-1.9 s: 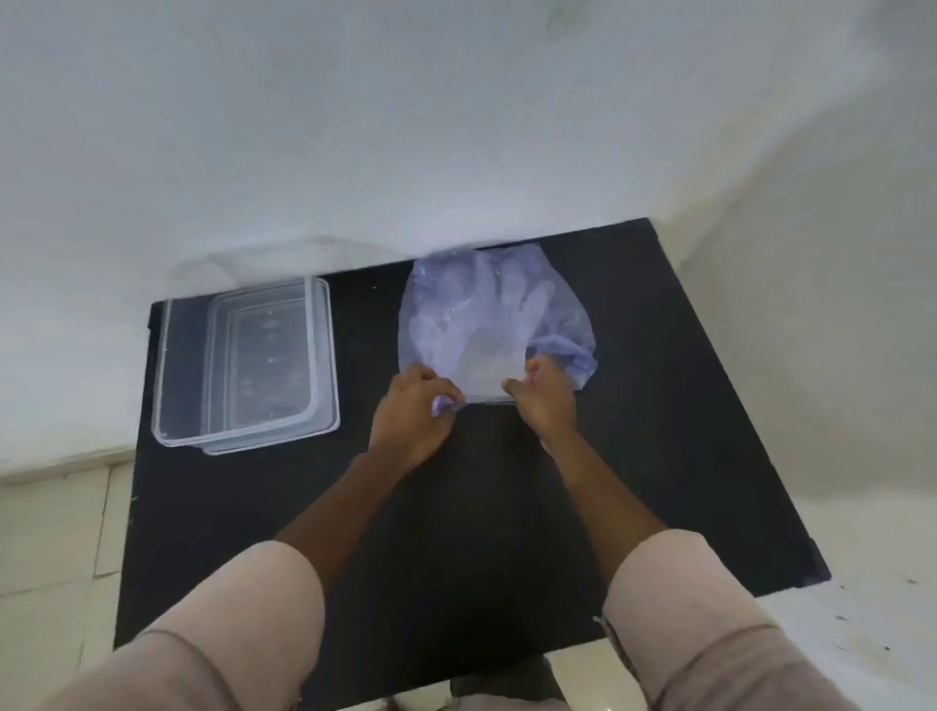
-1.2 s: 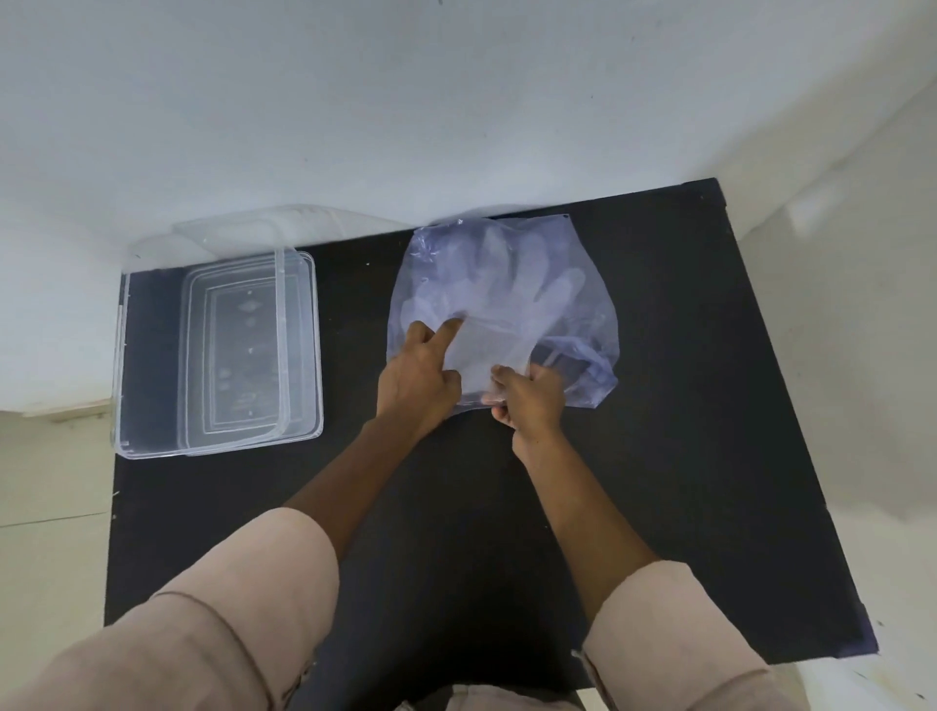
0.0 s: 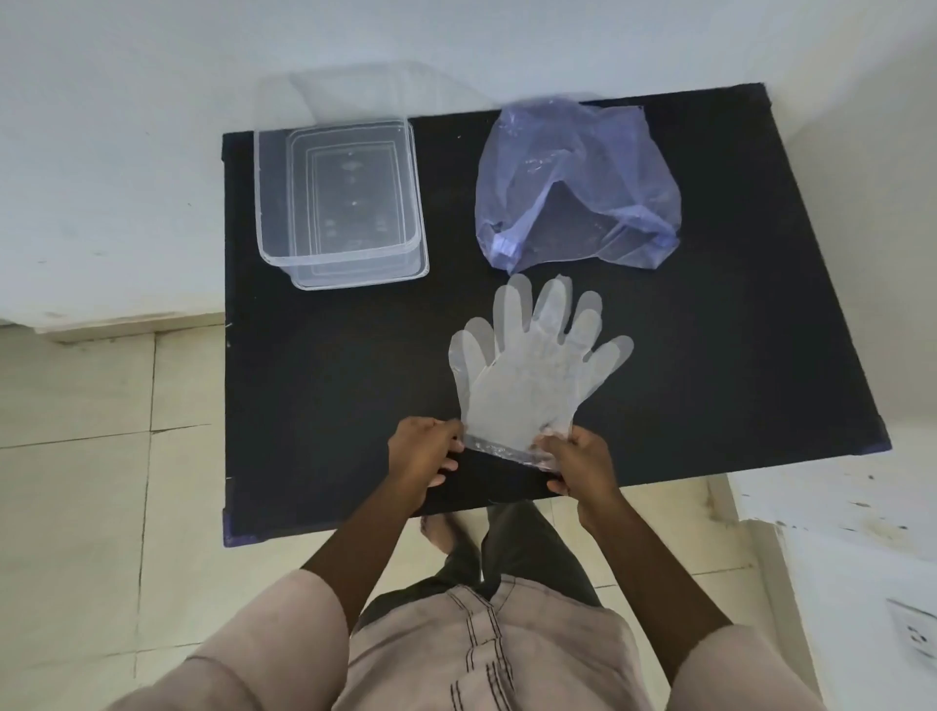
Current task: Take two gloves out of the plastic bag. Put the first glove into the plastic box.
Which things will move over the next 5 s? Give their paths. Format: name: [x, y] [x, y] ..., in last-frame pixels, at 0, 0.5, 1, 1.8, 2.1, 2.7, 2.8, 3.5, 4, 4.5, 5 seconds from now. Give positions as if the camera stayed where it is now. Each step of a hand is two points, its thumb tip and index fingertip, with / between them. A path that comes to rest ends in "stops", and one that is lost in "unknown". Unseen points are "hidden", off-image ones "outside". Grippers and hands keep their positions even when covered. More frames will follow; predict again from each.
clear plastic glove: [530, 378] [540, 370] [541, 349] [574, 334] [623, 274] [655, 210] [657, 209] [603, 253] [575, 232] [641, 136] [622, 12]
clear plastic glove: [520, 387] [526, 378] [512, 388] [532, 386] [541, 379] [532, 388] stops
left hand: [461, 423]/[462, 437] [483, 401]/[483, 415] [520, 491]/[506, 424] [533, 478]/[510, 413] [532, 483]/[511, 414] [610, 258]/[577, 193] [634, 205]/[582, 100] [590, 108]/[605, 95] [532, 85]/[541, 87] outside outside
right hand: [540, 437]/[546, 435] [475, 457]/[508, 417] [534, 378]/[541, 380] [594, 298]/[589, 301] [647, 203]/[653, 208] [679, 143]/[701, 154] [675, 141]/[697, 152] [649, 126]/[663, 137] [679, 108]/[673, 138] outside outside

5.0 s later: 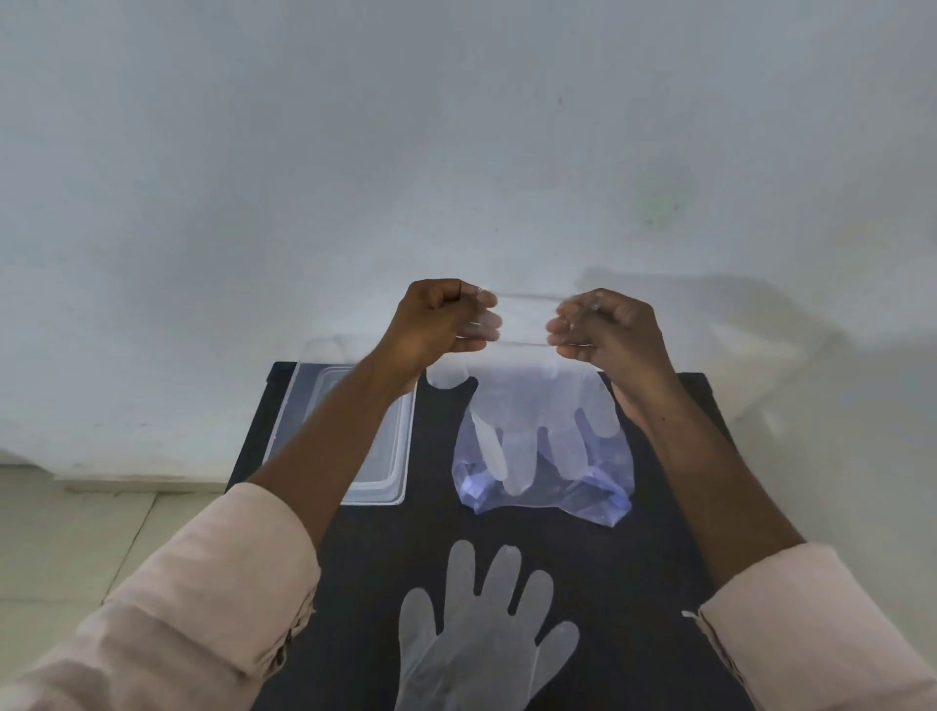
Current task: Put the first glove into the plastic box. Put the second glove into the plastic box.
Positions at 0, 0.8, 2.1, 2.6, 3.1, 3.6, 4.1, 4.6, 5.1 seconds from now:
clear plastic glove: [527, 384] [353, 337] [352, 385] [350, 408] [348, 425] [349, 441] stops
left hand: [476, 299]/[487, 306] [293, 270]/[308, 273] [319, 424]/[319, 428] [320, 447]/[319, 449] [324, 460]/[317, 464] [365, 407]/[376, 399] [438, 540]/[449, 533] [409, 651]/[425, 650] outside/[385, 698]
right hand: [565, 305]/[556, 313] [376, 267]/[362, 275] [369, 417]/[371, 420] [367, 445]/[368, 442] [374, 452]/[380, 460] [411, 419]/[406, 410] [474, 536]/[469, 530] [499, 691]/[504, 696] outside

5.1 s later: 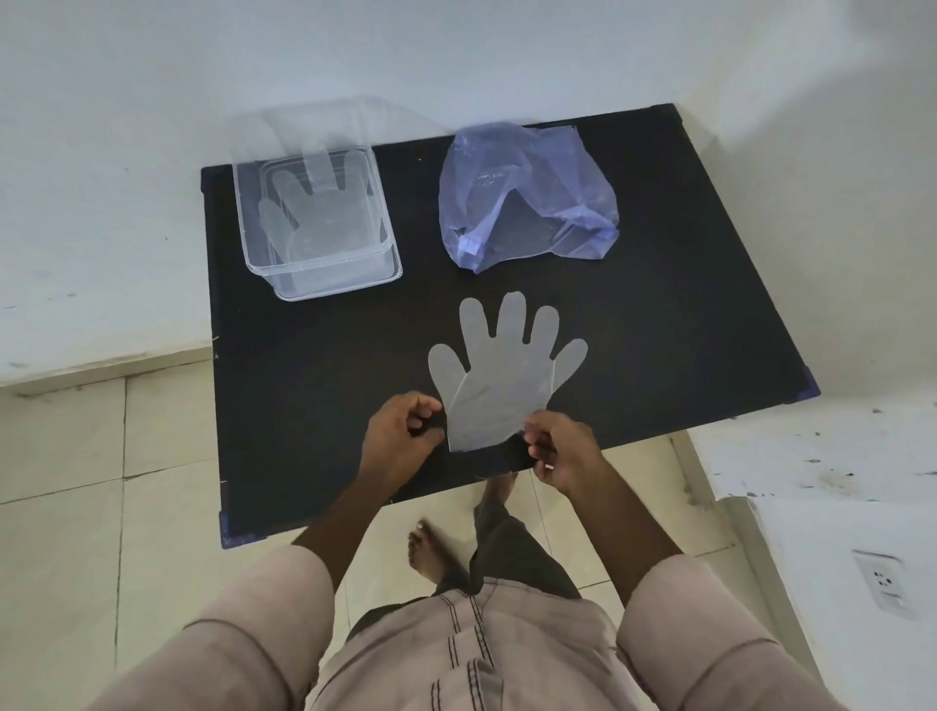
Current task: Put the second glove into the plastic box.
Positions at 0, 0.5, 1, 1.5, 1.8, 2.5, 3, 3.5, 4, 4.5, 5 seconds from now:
clear plastic glove: [501, 381] [510, 372] [511, 358] [501, 351] [494, 339] [457, 327] [396, 252] [330, 145] [263, 27] [323, 164] [333, 204]
left hand: [438, 434]/[439, 414] [476, 419]/[472, 406] [468, 375]/[473, 374] [456, 345]/[455, 351] [436, 315]/[436, 320] [389, 230]/[398, 244] [316, 141]/[324, 151] [209, 20]/[218, 15] outside [272, 169]/[279, 184] [291, 221]/[293, 234]
right hand: [526, 424]/[524, 432] [541, 400]/[539, 409] [536, 418]/[556, 359] [551, 327]/[545, 327] [544, 292]/[541, 297] [494, 226]/[489, 236] [413, 134]/[412, 131] outside outside [344, 167]/[340, 174] [355, 206]/[355, 216]

